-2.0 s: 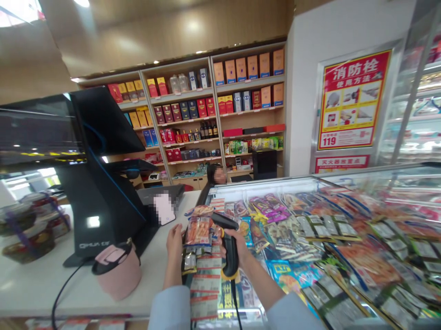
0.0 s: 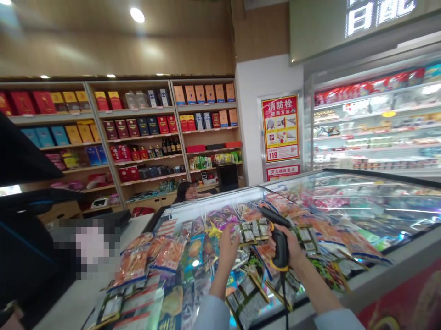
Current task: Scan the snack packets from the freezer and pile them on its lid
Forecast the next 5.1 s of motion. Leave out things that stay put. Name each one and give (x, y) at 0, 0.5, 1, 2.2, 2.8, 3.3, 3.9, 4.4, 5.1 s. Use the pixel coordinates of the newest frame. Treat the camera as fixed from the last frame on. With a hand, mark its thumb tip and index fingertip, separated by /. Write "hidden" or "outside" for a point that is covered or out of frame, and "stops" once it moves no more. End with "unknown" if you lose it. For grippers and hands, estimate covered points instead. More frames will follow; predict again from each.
black and yellow barcode scanner: (279, 238) (288, 241) (276, 235) (263, 236) (224, 237) (169, 260) (174, 263) (173, 263) (185, 250)
green and silver snack packet: (243, 233) (244, 233) (231, 224) (219, 221) (154, 228) (115, 257) (129, 260) (127, 262) (125, 262)
left hand: (236, 236)/(234, 225) (247, 243)/(236, 228) (232, 233)/(229, 222) (221, 231)/(217, 220) (151, 234)/(149, 227) (102, 259)/(107, 253) (113, 261)/(108, 265) (111, 262)/(108, 266) (117, 251)/(109, 248)
right hand: (274, 225)/(271, 231) (284, 228)/(281, 236) (267, 222)/(266, 228) (256, 223)/(253, 231) (220, 224)/(215, 231) (166, 242)/(159, 254) (173, 248)/(167, 260) (172, 247)/(165, 259) (187, 235)/(179, 240)

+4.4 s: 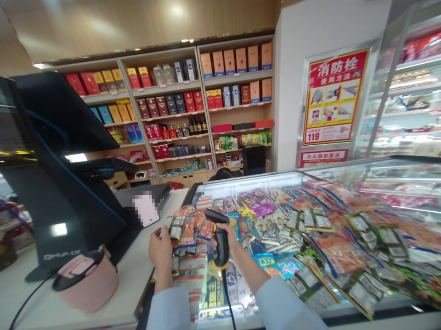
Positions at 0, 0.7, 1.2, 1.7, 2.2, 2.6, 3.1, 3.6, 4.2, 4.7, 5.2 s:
black and yellow barcode scanner: (220, 237) (238, 229) (376, 239) (400, 256) (393, 256) (391, 254) (349, 222) (358, 227) (351, 229) (348, 230) (357, 227)
green and silver snack packet: (300, 220) (300, 220) (300, 220) (303, 218) (288, 218) (288, 217) (271, 201) (268, 199) (268, 198) stops
left hand: (165, 227)/(162, 229) (170, 219)/(163, 215) (265, 208)/(259, 195) (316, 225)/(303, 205) (310, 228)/(304, 220) (302, 219)/(302, 220) (264, 204)/(265, 207) (270, 208)/(261, 204) (273, 206)/(262, 196) stops
right hand: (219, 223)/(212, 232) (240, 215)/(230, 219) (377, 228)/(359, 227) (400, 240)/(383, 240) (390, 241)/(377, 242) (384, 237)/(373, 240) (341, 206)/(331, 211) (352, 212)/(339, 215) (343, 214)/(334, 218) (338, 214)/(332, 220) (351, 210)/(341, 219)

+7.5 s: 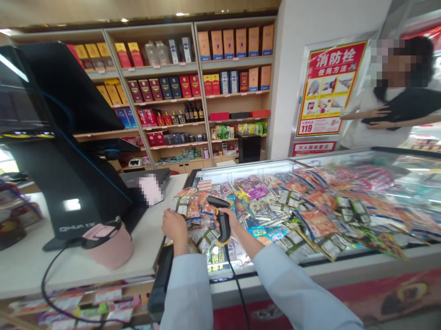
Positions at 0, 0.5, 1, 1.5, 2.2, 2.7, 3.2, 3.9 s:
black and yellow barcode scanner: (222, 220) (225, 213) (295, 208) (352, 214) (340, 204) (338, 206) (342, 209) (347, 207)
green and silver snack packet: (289, 199) (289, 199) (289, 199) (289, 199) (286, 196) (275, 185) (272, 184) (277, 183)
left hand: (172, 211)/(170, 210) (171, 210)/(167, 208) (232, 192)/(219, 178) (286, 203)/(274, 189) (286, 209)/(291, 199) (272, 194)/(273, 190) (271, 193)/(271, 190) (276, 193)/(278, 190)
right hand: (219, 208)/(216, 216) (224, 202)/(219, 209) (292, 198)/(286, 199) (348, 201)/(340, 205) (332, 193)/(326, 199) (334, 193)/(320, 197) (338, 198)/(324, 202) (345, 195)/(329, 200)

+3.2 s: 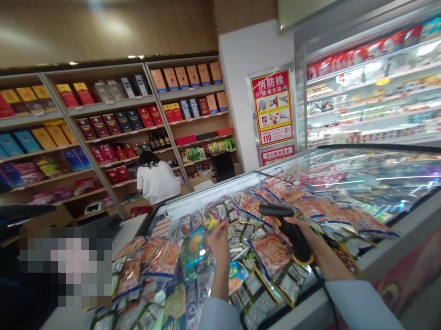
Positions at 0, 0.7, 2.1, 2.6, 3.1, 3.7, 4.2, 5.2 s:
black and yellow barcode scanner: (289, 231) (293, 227) (163, 281) (165, 277) (163, 279) (177, 265) (257, 220) (278, 227)
green and silver snack packet: (227, 213) (230, 212) (109, 278) (104, 286) (107, 281) hidden hidden hidden
green and silver snack packet: (240, 233) (240, 233) (240, 233) (240, 233) (240, 233) (240, 233) hidden (213, 219)
left hand: (226, 225)/(227, 220) (230, 224)/(232, 220) (109, 282)/(93, 279) (107, 286)/(89, 288) (112, 286)/(99, 284) (108, 279)/(63, 282) unknown
right hand: (283, 220)/(274, 225) (288, 214)/(278, 221) (161, 257)/(153, 276) (165, 257)/(157, 269) (163, 261)/(155, 273) (178, 244)/(168, 257) (258, 207)/(250, 214) (277, 214)/(271, 217)

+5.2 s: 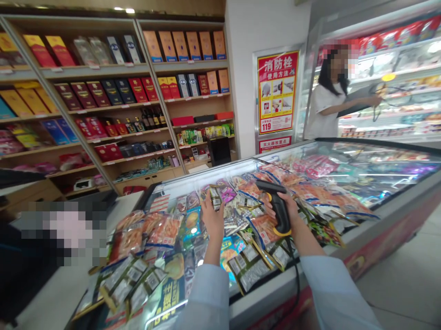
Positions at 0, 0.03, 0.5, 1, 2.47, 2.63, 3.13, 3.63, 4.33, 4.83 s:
black and yellow barcode scanner: (277, 206) (277, 206) (278, 216) (277, 218) (226, 225) (195, 229) (178, 241) (180, 238) (182, 234) (215, 209)
green and silver snack packet: (214, 197) (213, 197) (214, 196) (214, 196) (145, 221) (139, 226) (125, 239) hidden hidden hidden
left hand: (221, 202)/(209, 191) (220, 201)/(208, 190) (221, 199)/(208, 189) (221, 200)/(208, 189) (150, 223)/(142, 213) unknown
right hand: (278, 194)/(271, 197) (277, 195)/(270, 198) (273, 206)/(267, 209) (274, 207)/(266, 207) (226, 214)/(217, 219) (194, 215)/(187, 221) (176, 225)/(174, 237) unknown

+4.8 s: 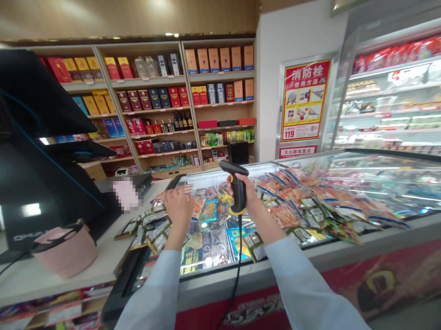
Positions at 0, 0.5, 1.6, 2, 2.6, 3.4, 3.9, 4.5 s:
black and yellow barcode scanner: (237, 186) (298, 193) (288, 183) (277, 195) (282, 193) (284, 192) (288, 189) (203, 203)
orange snack packet with blue edge: hidden hidden (246, 186) (237, 180) (240, 180) (240, 180) (212, 170) (158, 207)
left hand: (191, 195)/(187, 187) (269, 208)/(265, 201) (240, 193)/(236, 188) (232, 193)/(229, 185) (233, 193)/(230, 187) (234, 193)/(231, 187) (204, 183)/(197, 178) (156, 207)/(141, 202)
right hand: (235, 174)/(229, 179) (295, 182)/(289, 188) (288, 174)/(281, 178) (274, 184)/(269, 191) (279, 184)/(274, 189) (283, 182)/(276, 185) (287, 176)/(278, 180) (203, 193)/(200, 198)

